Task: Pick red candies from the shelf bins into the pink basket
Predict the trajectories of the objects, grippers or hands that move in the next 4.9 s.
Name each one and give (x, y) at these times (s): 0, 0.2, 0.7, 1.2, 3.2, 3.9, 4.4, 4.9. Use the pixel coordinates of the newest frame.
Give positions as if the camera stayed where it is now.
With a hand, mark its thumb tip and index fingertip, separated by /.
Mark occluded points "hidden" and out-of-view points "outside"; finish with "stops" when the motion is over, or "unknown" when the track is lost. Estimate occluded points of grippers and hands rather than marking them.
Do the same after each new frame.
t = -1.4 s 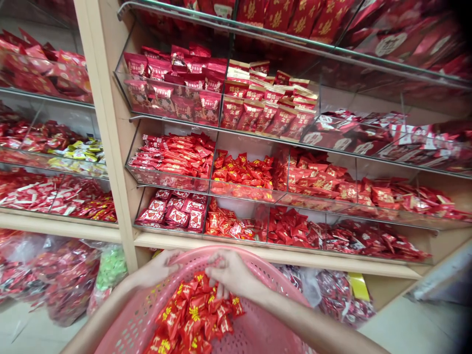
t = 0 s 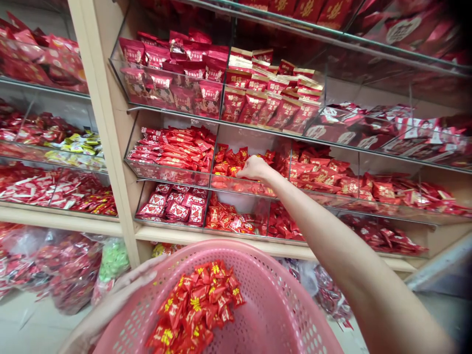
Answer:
pink plastic basket: (218, 310) (219, 312) (218, 311) (218, 320) (219, 304) (220, 307) (220, 311) (219, 313)
red and gold wrapped candy: hidden hidden (252, 166) (242, 295) (236, 300) stops
red and gold wrapped candy: hidden hidden hidden hidden hidden hidden (238, 175) (237, 213)
right hand: (237, 176)/(244, 171) (242, 177)/(250, 177) (252, 171)/(254, 169) (252, 306)/(244, 288) (240, 172)/(237, 168) (239, 181)/(235, 173) (241, 179)/(239, 174) (243, 221)/(241, 213)

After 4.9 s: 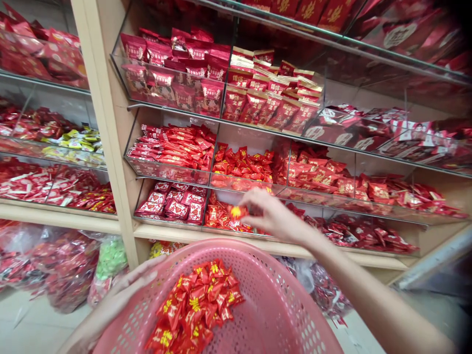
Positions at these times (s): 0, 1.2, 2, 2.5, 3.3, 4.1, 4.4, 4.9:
pink plastic basket: (218, 310) (215, 308) (219, 299) (220, 300) (219, 308) (215, 311) (216, 309) (218, 301)
red and gold wrapped candy: (237, 211) (229, 281) hidden hidden hidden hidden hidden hidden
red and gold wrapped candy: hidden hidden hidden hidden (220, 172) (201, 259) (197, 264) (195, 270)
right hand: (242, 219)/(241, 211) (234, 293)/(227, 279) (223, 166)/(223, 164) (220, 181)/(221, 176) (217, 181)/(222, 178) (199, 269)/(203, 260) (193, 273)/(201, 268) (199, 215)/(202, 214)

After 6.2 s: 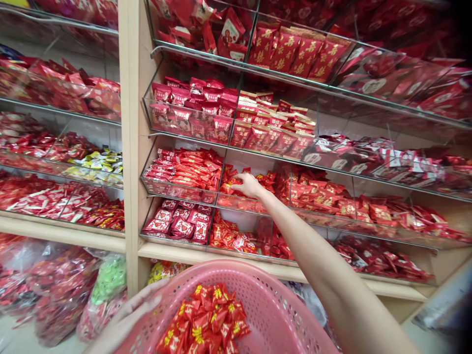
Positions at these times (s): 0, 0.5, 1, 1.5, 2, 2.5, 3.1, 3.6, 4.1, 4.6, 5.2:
pink plastic basket: (225, 324) (225, 327) (223, 336) (224, 340) (223, 340) (224, 335) (225, 330) (219, 341) (219, 344) (225, 342) (222, 341)
red and gold wrapped candy: hidden (241, 180) (228, 263) (226, 295) (219, 306) (214, 303) stops
red and gold wrapped candy: hidden hidden hidden hidden hidden hidden hidden hidden (235, 184) (224, 235) (219, 280)
right hand: (231, 187)/(232, 178) (235, 182)/(239, 179) (226, 273)/(227, 260) (226, 311)/(223, 294) (220, 319)/(215, 301) (215, 314)/(215, 290) (227, 184)/(233, 181) (228, 191)/(233, 188) (232, 187)/(235, 184) (225, 246)/(224, 232) (219, 289)/(220, 277)

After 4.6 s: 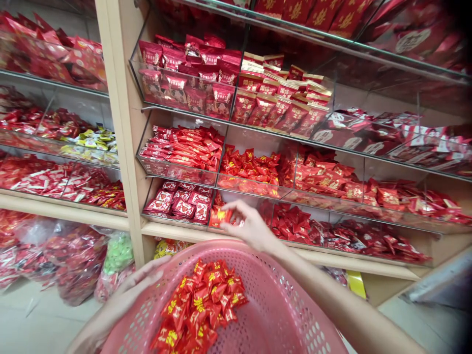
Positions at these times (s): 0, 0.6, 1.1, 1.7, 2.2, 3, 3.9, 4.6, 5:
pink plastic basket: (223, 310) (220, 308) (223, 305) (223, 301) (222, 295) (222, 296) (222, 308) (223, 314) (223, 313)
red and gold wrapped candy: (222, 215) (218, 257) (216, 259) stops
red and gold wrapped candy: hidden hidden hidden hidden hidden hidden (249, 227) (250, 290) (247, 286)
right hand: (223, 225)/(222, 212) (218, 265)/(219, 255) unknown

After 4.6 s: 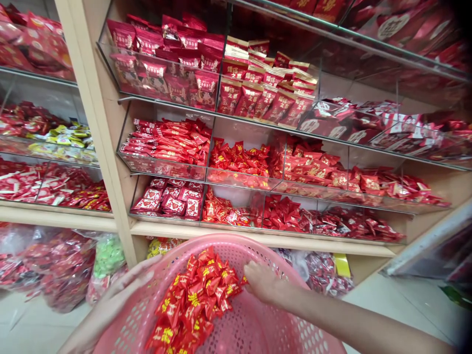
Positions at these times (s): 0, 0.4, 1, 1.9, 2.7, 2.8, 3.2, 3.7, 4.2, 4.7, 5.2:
pink plastic basket: (218, 306) (218, 306) (218, 305) (218, 294) (213, 290) (214, 290) (214, 291) (217, 293) (217, 301) stops
red and gold wrapped candy: hidden hidden hidden hidden hidden hidden hidden (239, 153) (247, 243) (244, 255) (239, 268)
right hand: (251, 284)/(246, 279) (248, 278)/(240, 265) (252, 292)/(238, 274) (230, 163)/(229, 159) (209, 181)/(218, 179) (210, 181)/(219, 178) (210, 176)/(217, 178) (238, 144)/(232, 147) (248, 231)/(242, 240) (242, 263)/(242, 255) (246, 271)/(242, 267)

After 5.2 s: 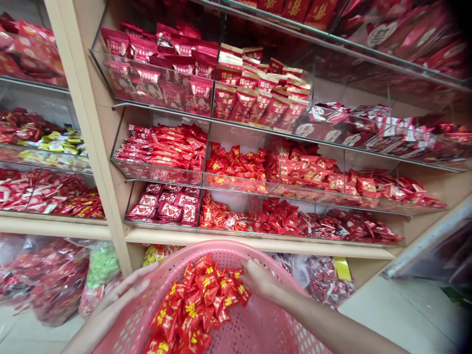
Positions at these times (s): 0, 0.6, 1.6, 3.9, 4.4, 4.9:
right hand: (245, 278)/(241, 274) (247, 273)/(243, 269) (250, 276)/(245, 268) (222, 167)/(227, 172) (215, 164)/(214, 161) (220, 162)/(218, 163)

